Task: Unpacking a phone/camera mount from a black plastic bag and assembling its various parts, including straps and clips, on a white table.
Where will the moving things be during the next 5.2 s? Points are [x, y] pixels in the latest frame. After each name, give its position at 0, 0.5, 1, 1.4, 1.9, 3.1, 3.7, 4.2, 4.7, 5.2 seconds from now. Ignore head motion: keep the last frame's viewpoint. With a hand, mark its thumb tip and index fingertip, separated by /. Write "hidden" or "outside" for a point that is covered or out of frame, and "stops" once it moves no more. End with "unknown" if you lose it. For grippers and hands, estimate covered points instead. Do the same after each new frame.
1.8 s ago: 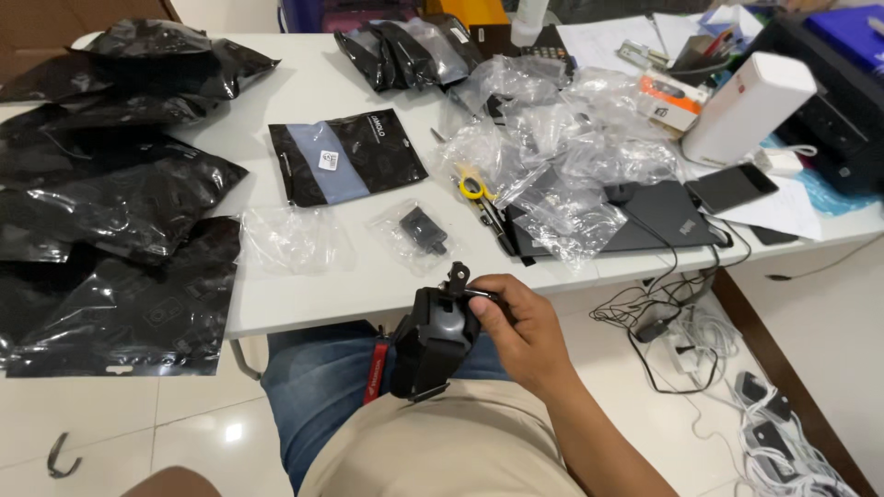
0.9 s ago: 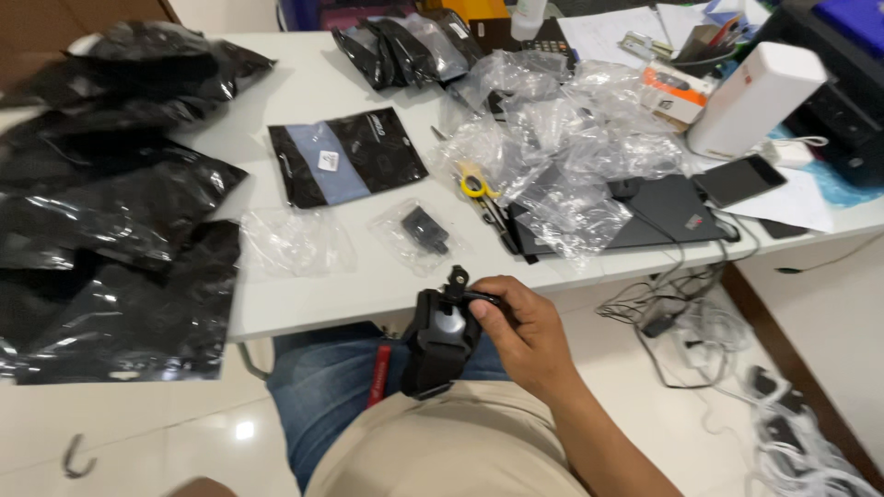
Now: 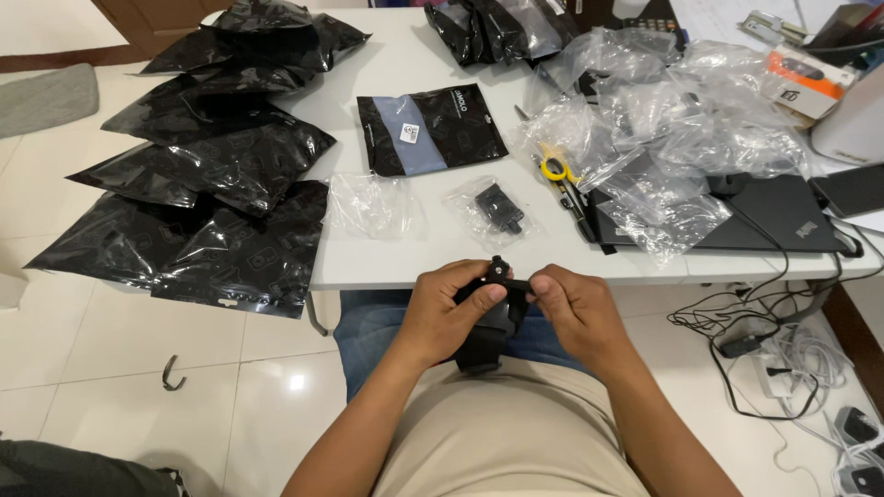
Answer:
black head strap with mount: [488, 320] [484, 324] [489, 332] [486, 330] [479, 322] [477, 343] [517, 397] [448, 289] [456, 189] [453, 188]
black phone clamp: [499, 208] [499, 208] [499, 208] [499, 208] [499, 208] [499, 208] [499, 208] [499, 208] [551, 188] [521, 210]
small clear plastic bag: [492, 211] [492, 211] [492, 211] [492, 211] [492, 211] [492, 211] [492, 211] [492, 211] [549, 186] [513, 201]
left hand: [503, 284]/[509, 270] [497, 284]/[500, 269] [502, 294]/[499, 278] [495, 288]/[496, 278] [472, 270]/[491, 266] [488, 306]/[503, 294] [527, 380]/[531, 364] [453, 228]/[459, 224] [454, 136]/[446, 124] [491, 189]/[497, 184]
right hand: [540, 275]/[530, 304] [531, 278]/[524, 279] [531, 286]/[530, 313] [525, 288]/[522, 281] [518, 288]/[518, 271] [516, 298]/[504, 304] [549, 348]/[558, 378] [495, 207]/[529, 186] [562, 190]/[571, 184] [535, 213]/[542, 198]

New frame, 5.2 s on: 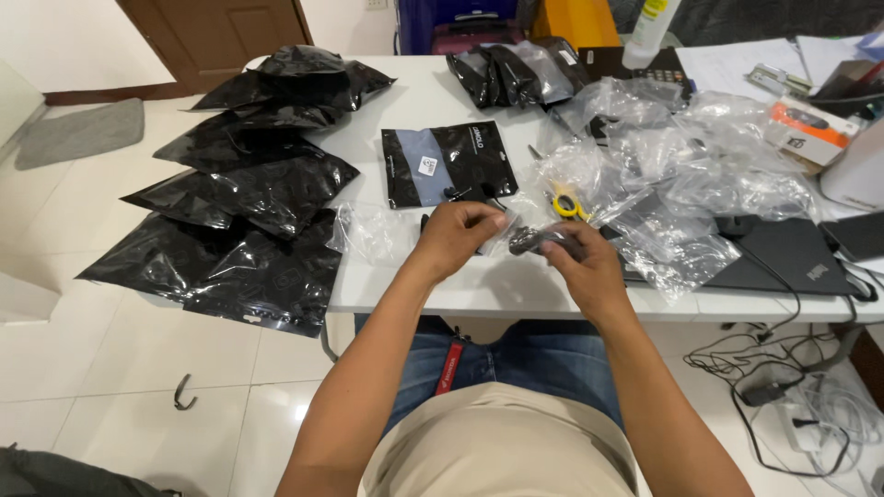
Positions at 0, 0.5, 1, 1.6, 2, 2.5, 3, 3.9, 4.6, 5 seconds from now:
black head strap with mount: [467, 207] [467, 207] [467, 207] [467, 207] [467, 207] [467, 207] [471, 218] [488, 267] [527, 289] [529, 322]
black phone clamp: [532, 240] [528, 257] [517, 259] [534, 265] [532, 275] [573, 258] [572, 273] [552, 258] [629, 272] [606, 269]
small clear plastic bag: [524, 232] [536, 254] [523, 256] [543, 275] [539, 280] [435, 228] stops
left hand: [503, 220]/[509, 216] [540, 272]/[542, 263] [514, 248]/[518, 248] [516, 257]/[509, 233] [502, 251]/[501, 252] [361, 247]/[342, 205] [494, 202]/[461, 199] [501, 260]/[493, 245] [533, 269]/[528, 251] [518, 246]/[542, 249]
right hand: [545, 244]/[552, 230] [545, 256]/[541, 274] [553, 266]/[540, 259] [556, 292]/[543, 253] [547, 290]/[545, 270] [569, 274]/[584, 256] [576, 276]/[579, 268] [544, 263]/[548, 239] [583, 279]/[592, 251] [551, 273]/[563, 252]

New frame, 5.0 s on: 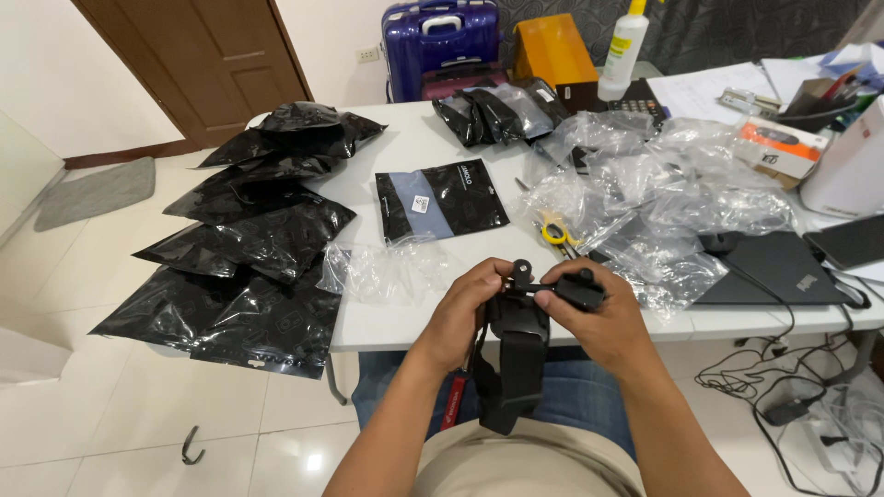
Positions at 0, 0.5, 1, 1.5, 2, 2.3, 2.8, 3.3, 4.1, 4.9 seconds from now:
black head strap with mount: [512, 345] [512, 349] [517, 346] [504, 327] [497, 323] [501, 305] [504, 316] [503, 329] [497, 346] [488, 371]
black phone clamp: [579, 290] [588, 313] [591, 309] [588, 274] [560, 286] [556, 288] [556, 300] [552, 313] [543, 317] [528, 317]
left hand: [502, 274]/[525, 275] [530, 297]/[531, 304] [537, 313]/[534, 298] [509, 285]/[509, 248] [481, 276]/[502, 260] [506, 285]/[513, 265] [511, 289]/[522, 269] [509, 300]/[524, 280] [516, 324]/[517, 278] [470, 307]/[488, 290]
right hand: [536, 297]/[546, 277] [546, 312]/[550, 296] [544, 319]/[548, 304] [589, 281]/[593, 239] [562, 301]/[577, 272] [561, 309]/[567, 271] [559, 295]/[554, 272] [567, 298]/[537, 310] [582, 323]/[563, 311] [539, 364]/[562, 293]

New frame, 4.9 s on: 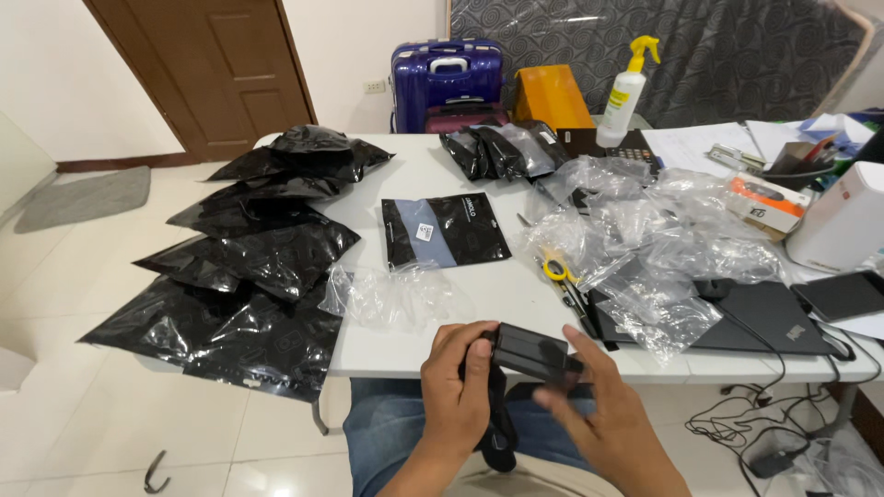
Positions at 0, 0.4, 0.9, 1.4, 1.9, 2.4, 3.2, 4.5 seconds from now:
black head strap with mount: [497, 407] [505, 401] [501, 412] [477, 413] [489, 415] [493, 406] [507, 411] [491, 396]
black phone clamp: [533, 353] [550, 364] [540, 374] [515, 348] [526, 349] [518, 337] [527, 322] [488, 317]
left hand: [482, 341]/[497, 325] [494, 342]/[512, 326] [489, 354]/[508, 336] [460, 322]/[477, 325] [471, 335]/[487, 331] [475, 330]/[490, 339] [488, 332]/[500, 338] [486, 337]/[480, 315]
right hand: [542, 403]/[567, 332] [567, 380]/[561, 349] [562, 330]/[553, 408] [522, 397]/[535, 321] [538, 370]/[538, 360] [506, 345]/[508, 322] [500, 325]/[509, 327] [483, 338]/[486, 273]

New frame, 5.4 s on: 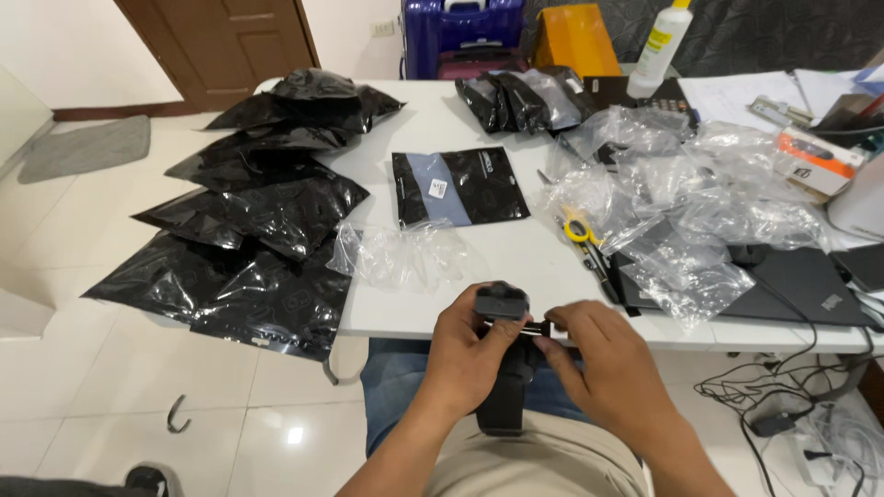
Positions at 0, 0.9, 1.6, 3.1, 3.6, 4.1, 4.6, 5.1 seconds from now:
black head strap with mount: [506, 377] [511, 388] [507, 380] [505, 361] [509, 360] [514, 355] [519, 365] [520, 371]
black phone clamp: [501, 302] [540, 347] [534, 340] [460, 311] [473, 283] [482, 296] [478, 278] [499, 315]
left hand: [523, 314]/[520, 307] [525, 350]/[541, 317] [540, 332]/[525, 292] [482, 340]/[503, 279] [470, 286]/[527, 289] [498, 326]/[531, 292] [481, 295]/[521, 283] [541, 350]/[540, 304]
right hand: [546, 340]/[553, 321] [562, 346]/[562, 366] [563, 334]/[549, 357] [516, 332]/[509, 324] [528, 335]/[537, 294] [543, 338]/[526, 313] [520, 341]/[527, 310] [544, 331]/[536, 328]

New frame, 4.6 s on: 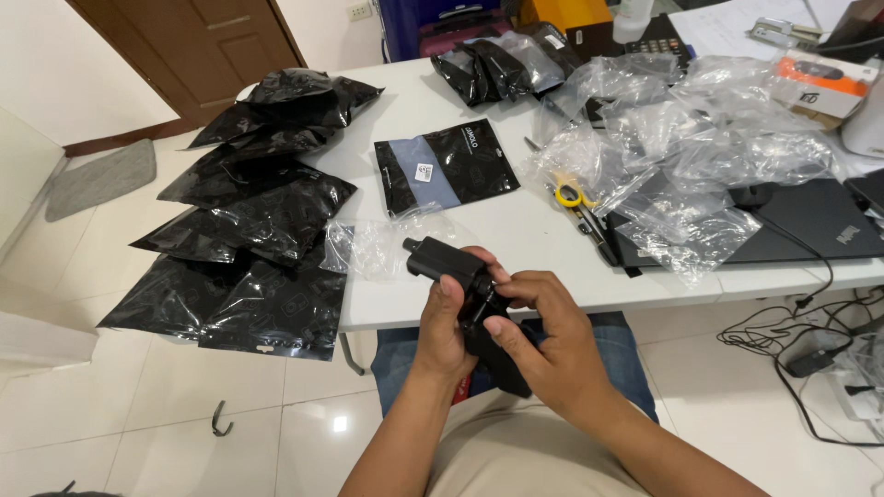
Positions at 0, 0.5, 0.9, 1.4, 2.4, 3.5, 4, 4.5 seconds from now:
black head strap with mount: [495, 345] [494, 351] [493, 358] [508, 336] [523, 362] [503, 281] [514, 260] [508, 267]
black phone clamp: [445, 264] [468, 298] [486, 314] [457, 256] [515, 258] [543, 227] [549, 175] [519, 206]
left hand: [446, 281]/[491, 263] [502, 330]/[507, 282] [527, 342]/[516, 297] [479, 248]/[493, 245] [507, 270]/[517, 254] [470, 187]/[517, 242] [469, 191]/[515, 219] [515, 208]/[498, 198]
right hand: [494, 321]/[499, 288] [519, 308]/[512, 306] [523, 310]/[507, 310] [490, 331]/[509, 265] [530, 291]/[506, 304] [522, 235]/[522, 187] [526, 194]/[526, 160] [511, 209]/[507, 169]

